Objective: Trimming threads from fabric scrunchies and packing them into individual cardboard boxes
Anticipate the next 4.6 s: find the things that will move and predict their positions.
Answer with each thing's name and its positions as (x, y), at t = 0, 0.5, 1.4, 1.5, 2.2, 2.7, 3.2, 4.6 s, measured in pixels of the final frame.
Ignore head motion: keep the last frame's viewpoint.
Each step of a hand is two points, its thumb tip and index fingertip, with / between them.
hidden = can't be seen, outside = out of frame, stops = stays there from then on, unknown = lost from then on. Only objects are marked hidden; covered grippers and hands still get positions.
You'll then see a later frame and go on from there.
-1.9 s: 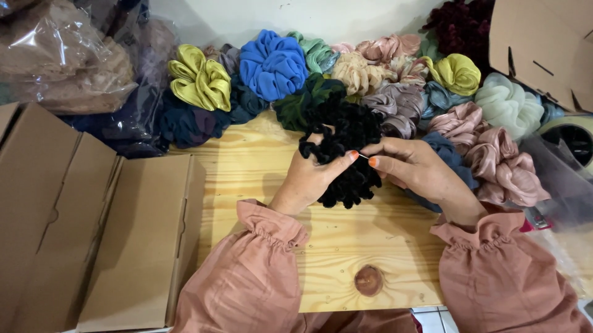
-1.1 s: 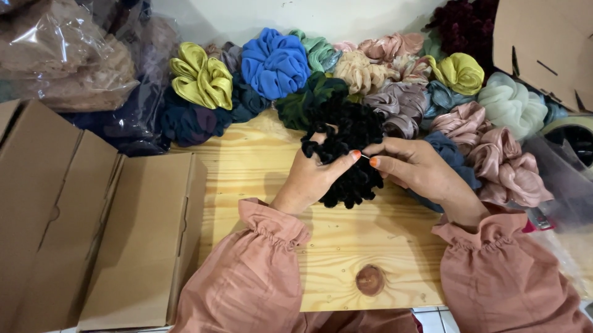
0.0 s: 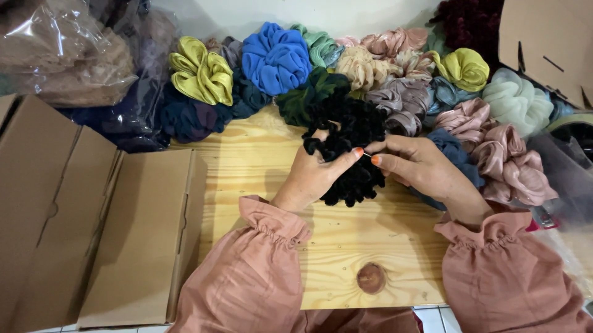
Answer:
small metal thread snips: (368, 155) (368, 156) (368, 158) (368, 158) (368, 158) (368, 158) (370, 149) (376, 143)
left hand: (364, 148)/(352, 130) (366, 148)/(352, 129) (361, 150)/(349, 129) (361, 150)/(349, 129) (361, 151)/(350, 132) (362, 150)/(350, 132) (352, 143)/(347, 131) (353, 141)/(342, 136)
right hand: (377, 157)/(367, 152) (377, 158)/(367, 154) (369, 158)/(373, 164) (370, 159)/(375, 166) (367, 158)/(373, 166) (369, 159)/(370, 163) (381, 151)/(366, 142) (388, 146)/(375, 140)

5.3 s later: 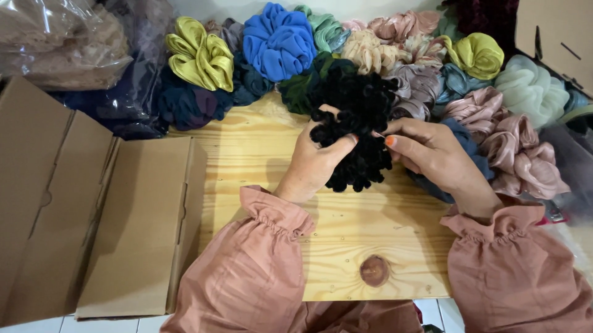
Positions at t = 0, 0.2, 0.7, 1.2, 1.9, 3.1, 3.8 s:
left hand: (354, 132)/(348, 123) (355, 134)/(349, 123) (359, 133)/(352, 123) (367, 126)/(354, 129) (369, 131)/(359, 124) (373, 135)/(359, 126) (373, 137)/(358, 130)
right hand: (394, 138)/(381, 131) (395, 136)/(382, 131) (395, 134)/(382, 133) (392, 135)/(383, 135) (393, 141)/(389, 146) (392, 147)/(385, 142) (387, 146)/(381, 144)

